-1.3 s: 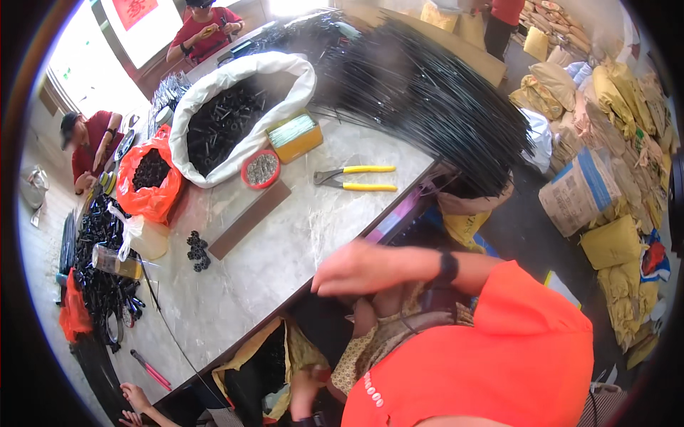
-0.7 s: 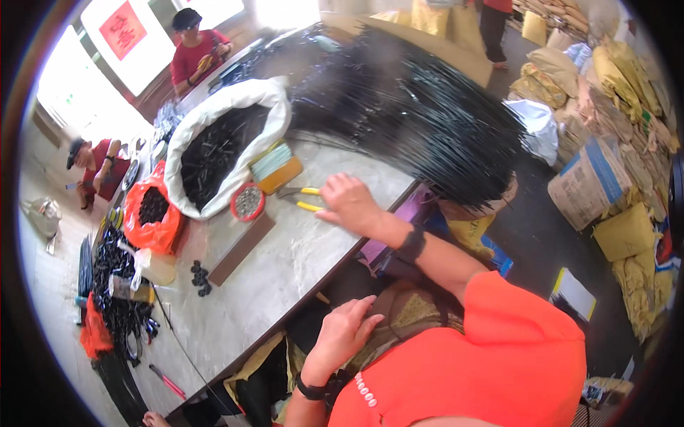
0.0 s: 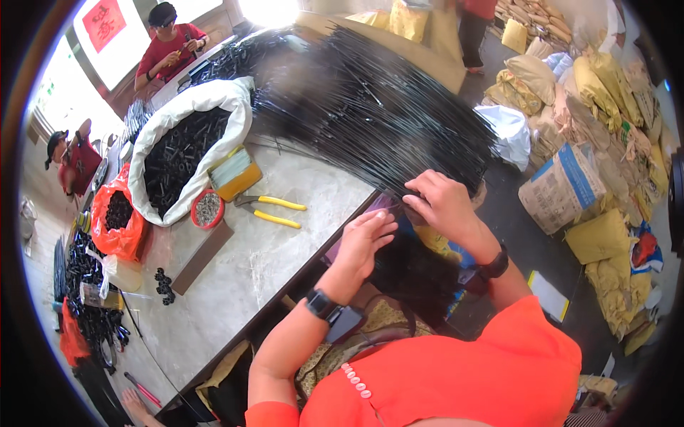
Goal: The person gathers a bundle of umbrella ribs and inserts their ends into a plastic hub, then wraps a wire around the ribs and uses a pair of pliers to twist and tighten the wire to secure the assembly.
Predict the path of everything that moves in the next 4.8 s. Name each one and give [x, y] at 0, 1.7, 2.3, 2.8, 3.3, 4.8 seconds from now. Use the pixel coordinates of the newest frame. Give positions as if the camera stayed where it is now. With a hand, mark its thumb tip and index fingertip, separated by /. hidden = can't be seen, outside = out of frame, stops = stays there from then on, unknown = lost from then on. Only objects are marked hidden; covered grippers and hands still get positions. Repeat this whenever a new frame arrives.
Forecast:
bundle of black umbrella ribs: hidden [340, 215] [344, 207] [348, 201] [354, 197] [345, 194]
left hand: [381, 212]/[388, 212] [369, 217]/[368, 222] [372, 216]/[370, 220] [381, 205]/[383, 207] [393, 190]/[387, 198] [371, 201]/[379, 207]
right hand: [409, 198]/[413, 188] [392, 207]/[391, 197] [396, 201]/[395, 193] [405, 192]/[404, 184] [408, 192]/[407, 185] [384, 189]/[381, 182]

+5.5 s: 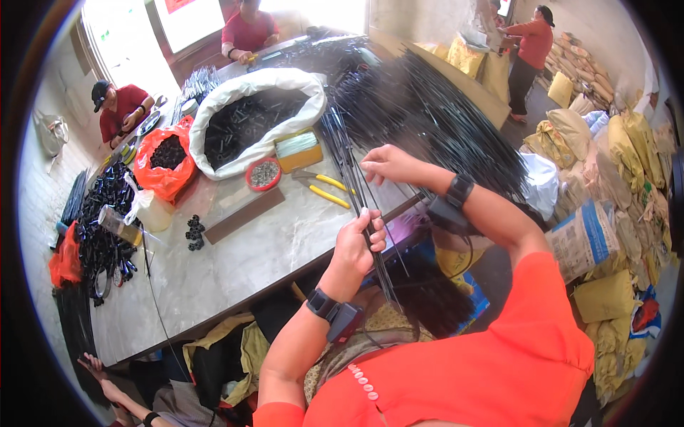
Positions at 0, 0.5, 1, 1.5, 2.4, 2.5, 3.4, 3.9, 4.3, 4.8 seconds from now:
bundle of black umbrella ribs: [356, 197] [348, 195] [326, 199] [209, 220] [218, 214] [218, 226] [197, 238] [203, 224] [209, 211] [216, 216]
left hand: [366, 209]/[377, 213] [356, 211]/[366, 216] [327, 226]/[332, 232] [217, 281]/[236, 287] [251, 279]/[270, 273] [248, 277]/[266, 274] [219, 282]/[238, 279] [232, 285]/[254, 281] [232, 273]/[245, 258] [241, 270]/[255, 266]
right hand: [369, 169]/[365, 167] [366, 173]/[367, 151] [374, 152]/[363, 134] [377, 143]/[370, 133] [200, 210]/[190, 214] [201, 209]/[192, 218] [185, 214]/[187, 230] [182, 194]/[173, 215] [195, 214]/[184, 219] [205, 227]/[197, 228]

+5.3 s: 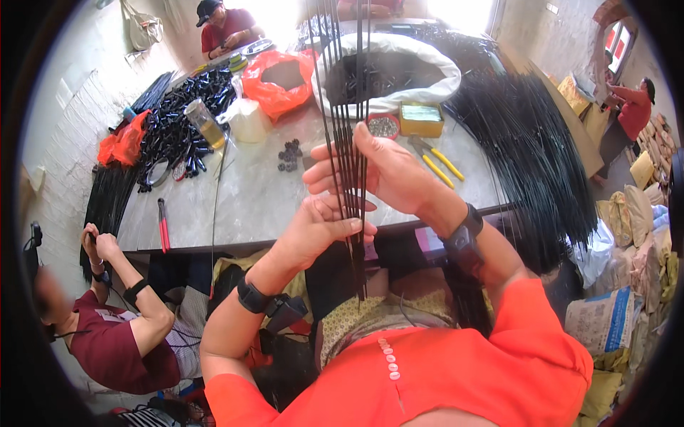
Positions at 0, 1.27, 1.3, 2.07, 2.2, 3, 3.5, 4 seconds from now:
bundle of black umbrella ribs: [349, 160] [352, 170] [352, 169] [361, 213] [358, 216] [362, 201] [365, 199] [371, 195]
left hand: [362, 222]/[370, 215] [370, 240]/[376, 236] [369, 239]/[375, 236] [370, 255]/[374, 252] [369, 255]/[373, 252] [353, 278]/[352, 270] [320, 309]/[320, 307] [339, 296]/[338, 283]
right hand: [355, 132]/[317, 154] [361, 134]/[329, 168] [358, 132]/[329, 163] [374, 234]/[358, 201] [360, 246]/[352, 220] [354, 229]/[355, 220] [356, 227]/[357, 219] [361, 219]/[364, 210]

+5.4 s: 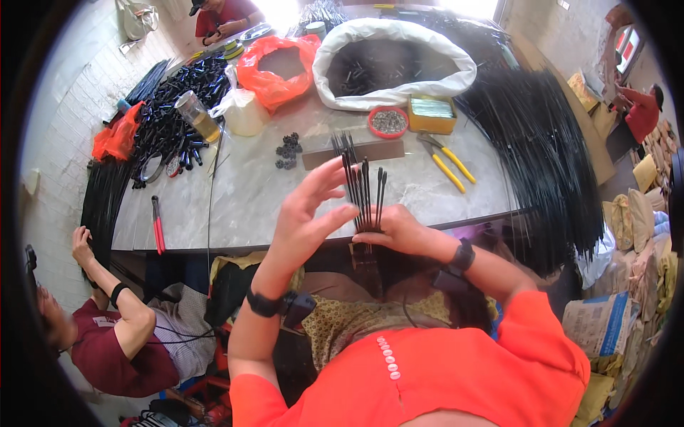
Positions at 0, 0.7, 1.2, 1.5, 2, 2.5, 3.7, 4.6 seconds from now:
bundle of black umbrella ribs: [366, 211] [363, 208] [362, 208] [360, 209] [358, 210] [358, 208] [361, 210] [331, 208]
left hand: [349, 196]/[347, 168] [363, 183]/[374, 169] [357, 180]/[366, 165] [350, 177]/[357, 160] [346, 176]/[355, 159] [346, 170]/[354, 156] [361, 168]/[368, 158] [307, 146]/[319, 139]
right hand: [358, 241]/[364, 231] [356, 240]/[368, 229] [356, 238]/[366, 229] [356, 236]/[365, 228] [357, 236]/[365, 228] [355, 236]/[363, 228] [354, 236]/[367, 224] [361, 163]/[342, 202]

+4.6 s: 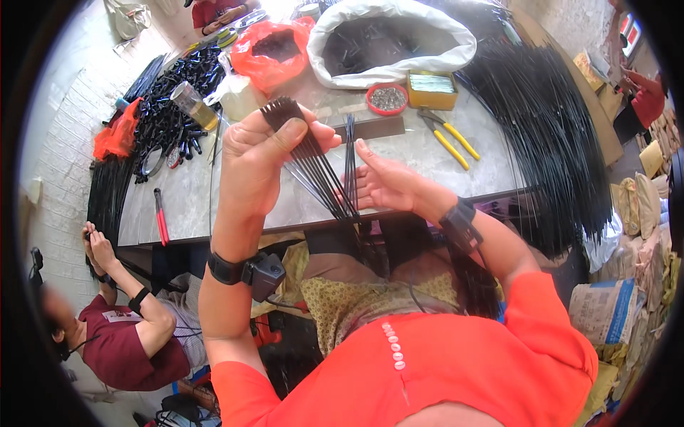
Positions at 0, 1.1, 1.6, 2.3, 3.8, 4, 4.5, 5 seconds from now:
bundle of black umbrella ribs: [329, 187] [354, 180] [351, 195] [352, 198] [349, 188] [347, 193] [344, 191] [339, 190]
left hand: [297, 122]/[309, 115] [345, 142]/[356, 138] [341, 163]/[346, 160] [332, 165]/[334, 163] [339, 157]/[345, 150] [338, 152]/[345, 143] [336, 155]/[340, 146] [335, 150]/[337, 144]
right hand: [360, 140]/[343, 181] [334, 94]/[344, 97] [353, 172]/[348, 158] [352, 158]/[358, 157] [379, 205]/[363, 180] [372, 236]/[357, 196] [355, 229]/[349, 199] [356, 227]/[342, 197]

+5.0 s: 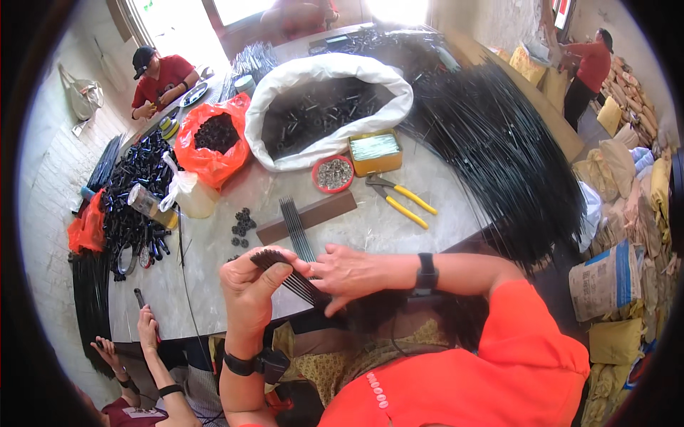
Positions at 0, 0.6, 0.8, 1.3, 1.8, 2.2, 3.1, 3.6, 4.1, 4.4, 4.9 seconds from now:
short thin metal wire: hidden hidden hidden hidden [311, 251] [308, 250] [304, 246] [302, 246] [296, 251] [293, 251] [290, 250]
left hand: [288, 263]/[289, 255] [288, 269]/[291, 258] [288, 269]/[291, 252] [289, 259]/[294, 243] unknown
right hand: [331, 309]/[311, 284] [376, 142]/[379, 141] [377, 140]/[376, 139] [345, 215]/[342, 212] [332, 252]/[323, 245] [331, 252]/[322, 247] [326, 252]/[295, 245] [316, 253]/[304, 248] [312, 258]/[296, 248] [304, 257]/[283, 248] [302, 257]/[283, 254]

